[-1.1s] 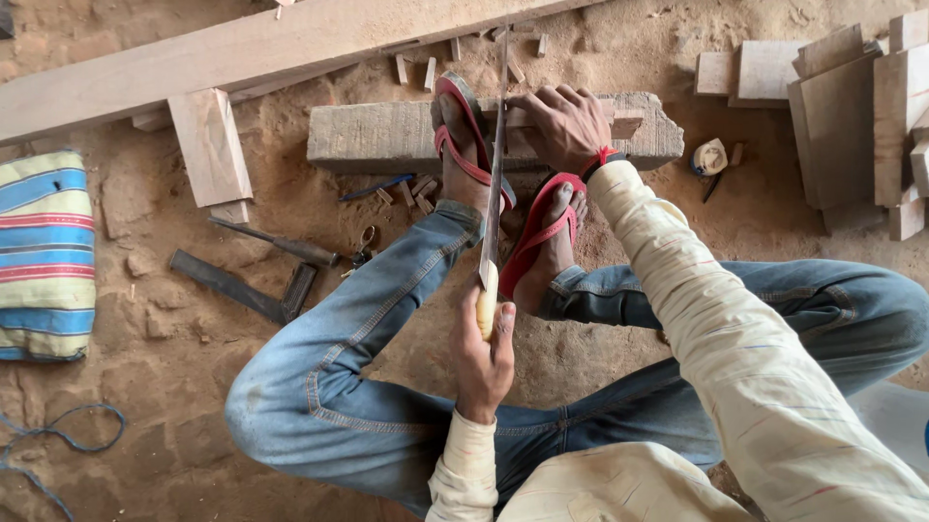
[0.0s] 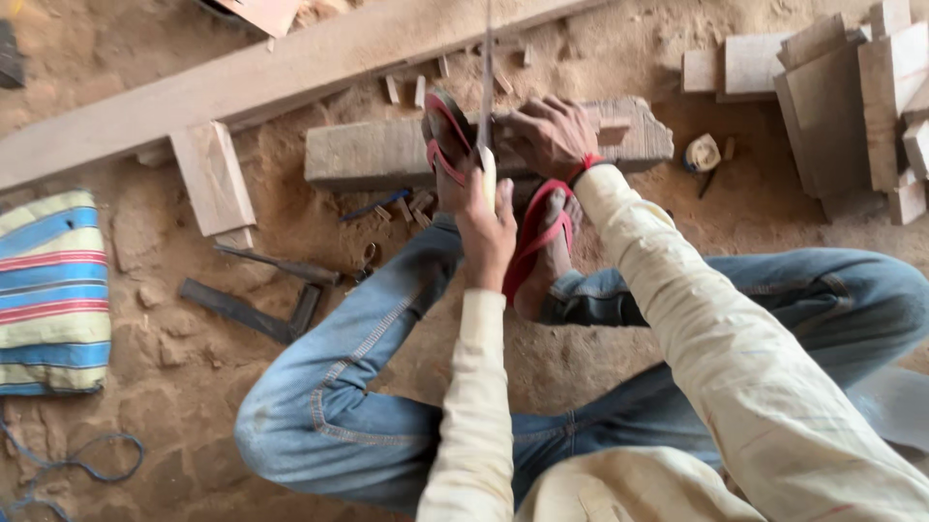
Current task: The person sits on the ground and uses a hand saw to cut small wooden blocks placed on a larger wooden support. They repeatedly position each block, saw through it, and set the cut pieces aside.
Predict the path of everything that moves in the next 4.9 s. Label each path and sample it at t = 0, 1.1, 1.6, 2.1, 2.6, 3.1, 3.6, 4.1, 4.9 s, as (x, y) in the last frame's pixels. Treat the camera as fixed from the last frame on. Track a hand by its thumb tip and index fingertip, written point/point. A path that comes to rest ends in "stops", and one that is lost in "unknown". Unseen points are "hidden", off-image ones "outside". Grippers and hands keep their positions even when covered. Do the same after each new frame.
hand saw with pale yellow handle: (486, 94) (483, 266) (484, 281) (489, 190) (487, 122) (368, 319) (395, 286) (253, 343) (86, 221)
wooden block with tenon: (559, 128) (560, 130) (560, 126) (561, 129) (559, 128) (559, 122) (592, 124) (604, 113) (842, 75)
left hand: (509, 176)/(487, 153) (506, 366)/(491, 344) (506, 399)/(494, 395) (509, 278)/(495, 260) (507, 208)/(492, 197) (448, 457)/(427, 442) (446, 426)/(425, 425) (376, 470)/(345, 474) (197, 384)/(143, 336)
right hand: (506, 140)/(502, 118) (507, 139)/(504, 122) (506, 138)/(507, 112) (506, 136)/(504, 111) (505, 136)/(503, 112) (509, 139)/(503, 92) (624, 143)/(624, 158) (660, 112)/(647, 118) (833, 98)/(807, 96)

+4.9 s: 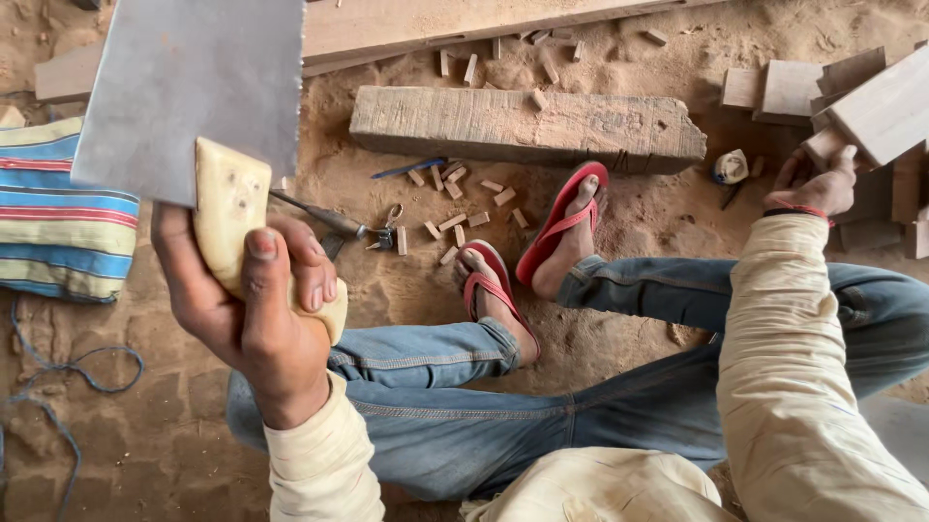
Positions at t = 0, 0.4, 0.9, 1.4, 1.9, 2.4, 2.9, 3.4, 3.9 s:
hand saw with pale yellow handle: (200, 65) (265, 121) (351, 118) (284, 147) (351, 77) (410, 129) (411, 123) (410, 117) (443, 138)
wooden block with tenon: (881, 110) (874, 102) (860, 119) (845, 126) (814, 131) (881, 64) outside outside outside
left hand: (261, 239)/(217, 193) (313, 265)/(267, 224) (363, 262)/(331, 212) (322, 262)/(287, 225) (366, 203)/(344, 161) (421, 218)/(399, 191) (425, 222)/(404, 190) (432, 231)/(404, 198) (463, 233)/(449, 216)
right hand: (868, 133)/(843, 130) (866, 135)/(841, 133) (871, 148)/(843, 146) (868, 154)/(839, 153) (822, 143)/(802, 145) (872, 113)/(852, 116) outside/(922, 145) outside/(917, 141) (653, 170)/(630, 139)

